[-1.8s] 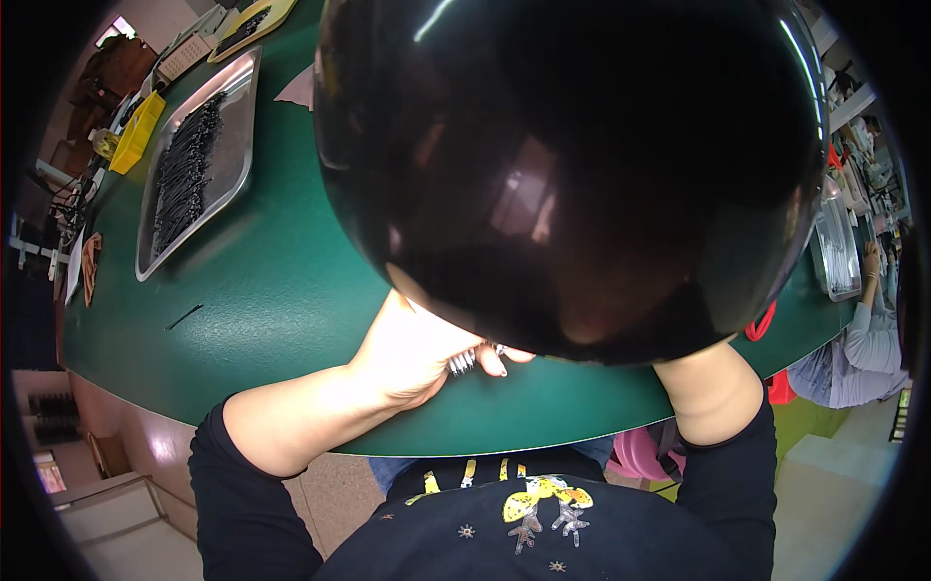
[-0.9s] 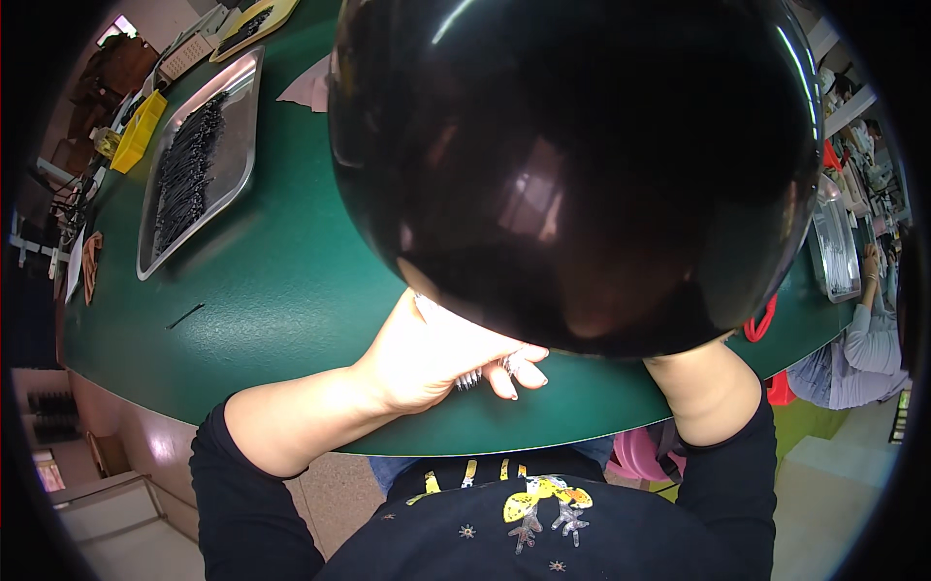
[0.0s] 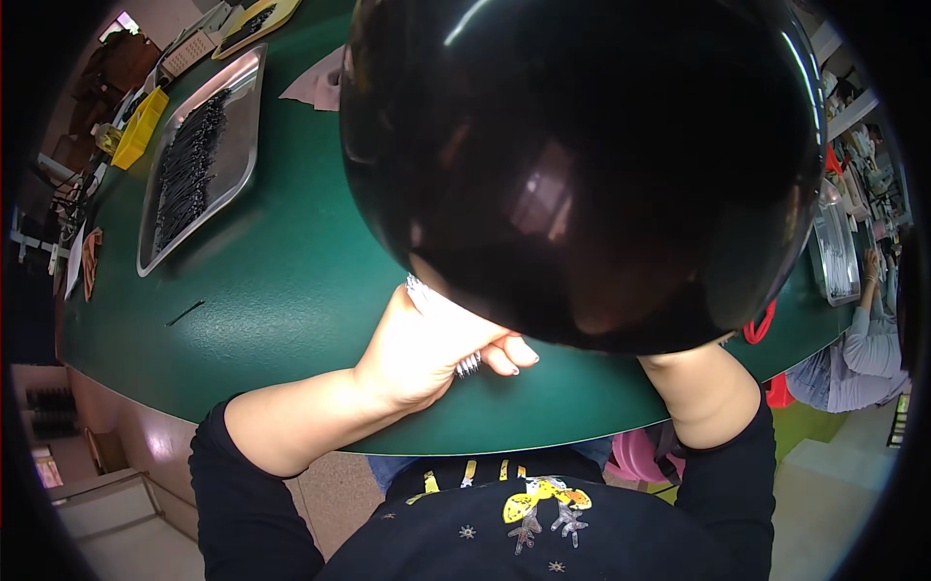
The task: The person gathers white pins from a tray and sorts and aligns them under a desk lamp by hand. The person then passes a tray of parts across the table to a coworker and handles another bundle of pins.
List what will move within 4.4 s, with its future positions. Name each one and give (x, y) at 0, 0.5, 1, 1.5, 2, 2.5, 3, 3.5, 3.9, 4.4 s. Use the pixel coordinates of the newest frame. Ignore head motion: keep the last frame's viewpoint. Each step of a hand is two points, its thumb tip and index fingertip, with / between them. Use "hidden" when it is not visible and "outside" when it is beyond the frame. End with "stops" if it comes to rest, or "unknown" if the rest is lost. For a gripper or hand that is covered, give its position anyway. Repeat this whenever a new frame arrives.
left hand: (500, 322)/(511, 337) (510, 336)/(517, 347) (504, 325)/(513, 343) (494, 324)/(512, 331) (497, 321)/(523, 328) (510, 337)/(528, 338) (511, 329)/(539, 331) (495, 320)/(514, 338) (501, 329)/(517, 340) (503, 329)/(526, 341)
right hand: (553, 302)/(548, 295) (541, 280)/(538, 229) (552, 278)/(568, 278) (548, 269)/(536, 221) (550, 288)/(527, 213) (545, 293)/(533, 204) (570, 273)/(548, 269) (535, 297)/(527, 227) (542, 293)/(537, 217) (550, 288)/(541, 261)

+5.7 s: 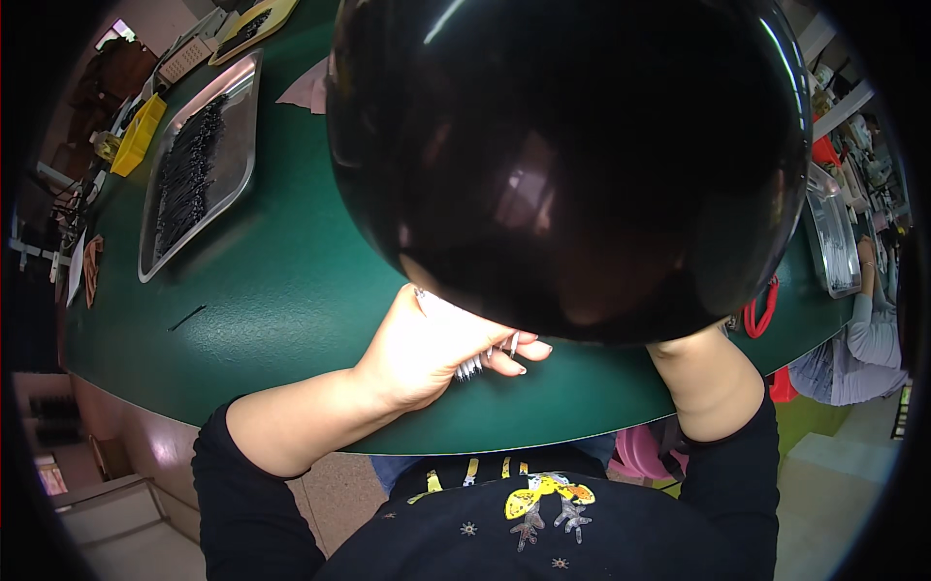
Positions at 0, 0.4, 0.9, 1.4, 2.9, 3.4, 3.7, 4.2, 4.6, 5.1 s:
left hand: (483, 310)/(518, 322) (493, 323)/(519, 330) (512, 332)/(528, 338) (505, 328)/(526, 334) (487, 316)/(506, 318) (498, 322)/(514, 318) (495, 330)/(512, 341) (496, 320)/(517, 316) (485, 321)/(514, 319) (486, 312)/(526, 321)
right hand: (534, 264)/(525, 224) (541, 289)/(532, 191) (551, 266)/(555, 289) (561, 255)/(586, 294) (531, 285)/(512, 288) (538, 279)/(524, 292) (535, 281)/(518, 295) (526, 288)/(512, 288) (540, 290)/(521, 293) (542, 276)/(528, 305)

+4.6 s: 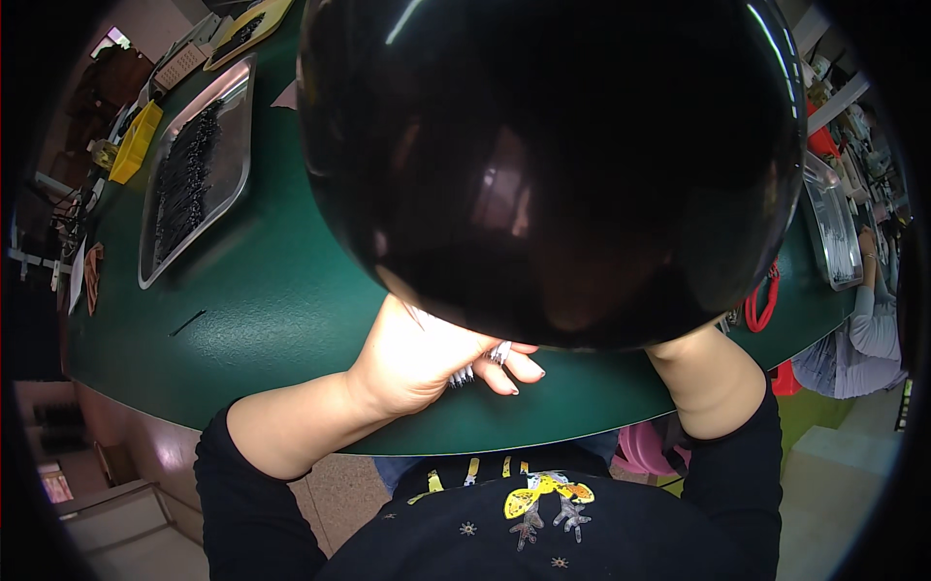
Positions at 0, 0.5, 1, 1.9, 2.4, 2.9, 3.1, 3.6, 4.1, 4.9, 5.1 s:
left hand: (481, 320)/(510, 318) (481, 311)/(523, 319) (509, 322)/(535, 330) (471, 305)/(506, 312) (478, 311)/(501, 309) (493, 320)/(503, 313) (497, 314)/(501, 309) (488, 314)/(496, 299) (476, 308)/(501, 296) (481, 313)/(516, 316) (487, 305)/(523, 321)
right hand: (534, 288)/(515, 292) (536, 274)/(523, 303) (518, 285)/(520, 307) (527, 279)/(510, 295) (524, 275)/(512, 285) (545, 263)/(541, 259) (546, 253)/(547, 245) (550, 242)/(546, 249) (530, 275)/(512, 282) (525, 290)/(509, 293) (554, 260)/(525, 282)

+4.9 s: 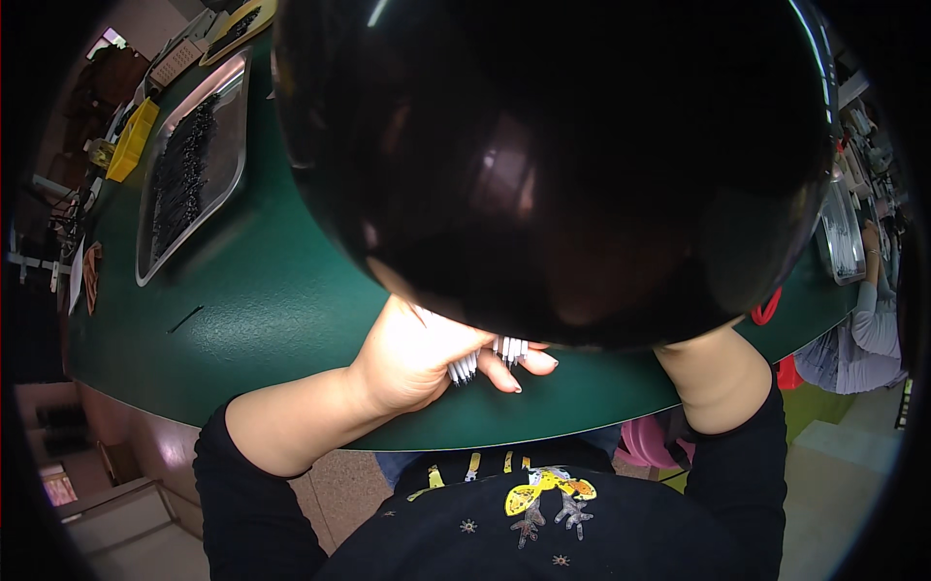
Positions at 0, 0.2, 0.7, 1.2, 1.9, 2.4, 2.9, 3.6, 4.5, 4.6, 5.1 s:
bundle of white pins: (463, 365) (467, 364) (471, 367) (464, 358) (432, 320) (474, 318) (457, 280) (420, 287) (414, 283) (416, 284) (419, 289)
left hand: (481, 303)/(516, 307) (486, 295)/(524, 311) (505, 314)/(529, 328) (484, 302)/(513, 302) (490, 307)/(515, 299) (531, 326)/(523, 332) (514, 295)/(539, 306) (488, 303)/(506, 331) (491, 302)/(516, 319) stops
right hand: (525, 279)/(509, 283) (555, 248)/(525, 271) (526, 256)/(513, 281) (528, 274)/(515, 284) (539, 240)/(522, 268) (624, 100)/(628, 92) (584, 176)/(580, 148) (523, 283)/(511, 232) (546, 294)/(537, 281) (532, 287)/(519, 260) (536, 291)/(527, 253)

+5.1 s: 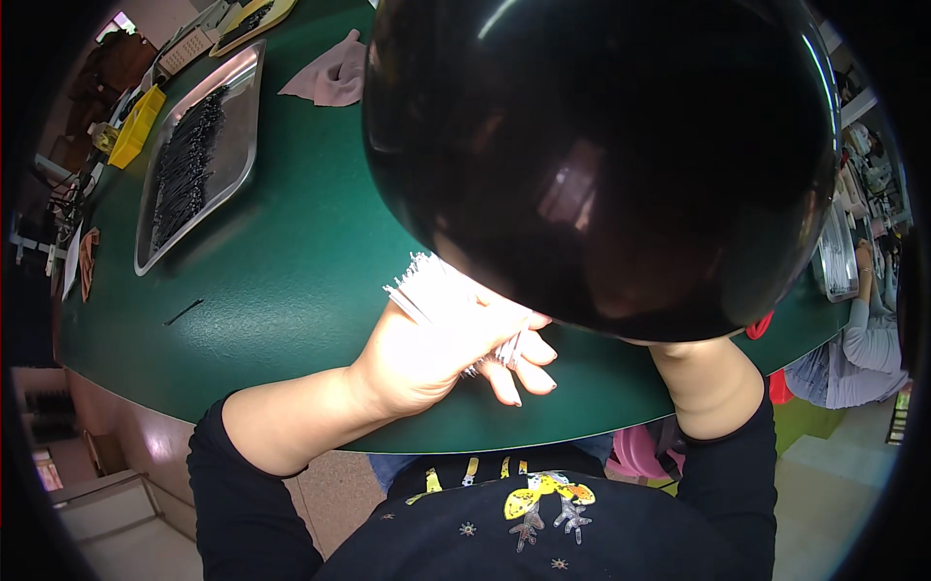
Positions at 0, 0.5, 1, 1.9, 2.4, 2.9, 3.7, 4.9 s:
bundle of white pins: (433, 295) (467, 300) (438, 295) (436, 290) (440, 289) (451, 289) stops
left hand: (507, 317)/(533, 324) (525, 313)/(554, 336) (502, 302)/(526, 344) (482, 304)/(530, 313) (510, 314)/(533, 316) (523, 319)/(521, 331) (521, 309)/(528, 317) (506, 302)/(522, 313)
right hand: (548, 301)/(543, 264) (590, 256)/(581, 224) (531, 281)/(524, 266) (554, 277)/(547, 267) (545, 285)/(537, 256) (560, 268)/(555, 227) (560, 258)/(552, 250) (540, 285)/(530, 263)

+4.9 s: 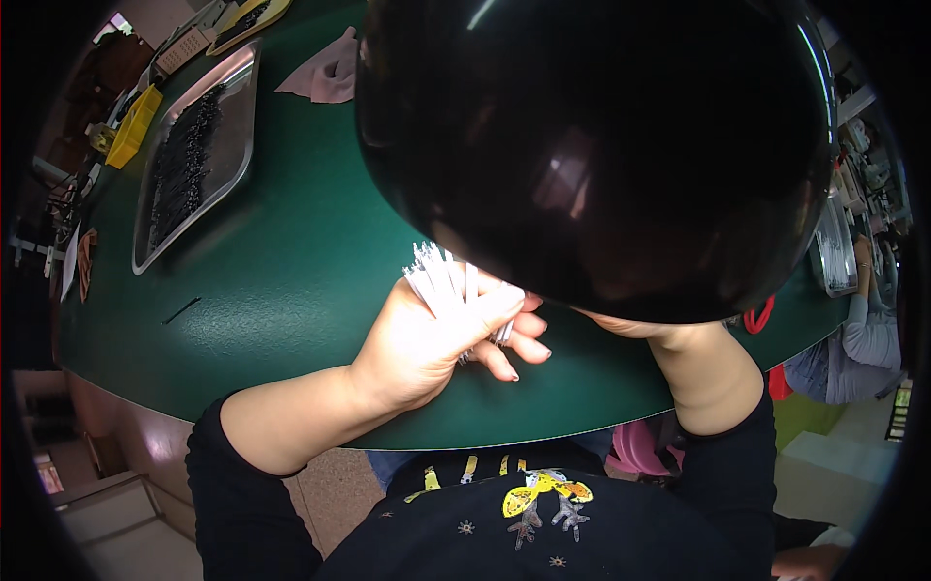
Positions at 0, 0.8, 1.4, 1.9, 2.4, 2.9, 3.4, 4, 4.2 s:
bundle of white pins: (449, 288) (450, 287) (460, 292) (453, 286) (445, 282) (447, 285) (459, 282) (468, 272) (452, 279)
left hand: (508, 296)/(524, 307) (508, 300)/(526, 311) (511, 300)/(543, 317) (511, 289)/(537, 342) (484, 289)/(527, 299) (494, 298)/(537, 286) (516, 292)/(540, 311) (526, 294)/(540, 302) (505, 291)/(520, 299)
right hand: (541, 278)/(531, 256) (542, 285)/(532, 254) (558, 287)/(542, 268) (529, 287)/(512, 264) (544, 277)/(534, 248) (561, 268)/(548, 267) (561, 251)/(530, 243) (561, 244)/(555, 242) (540, 260)/(526, 226)

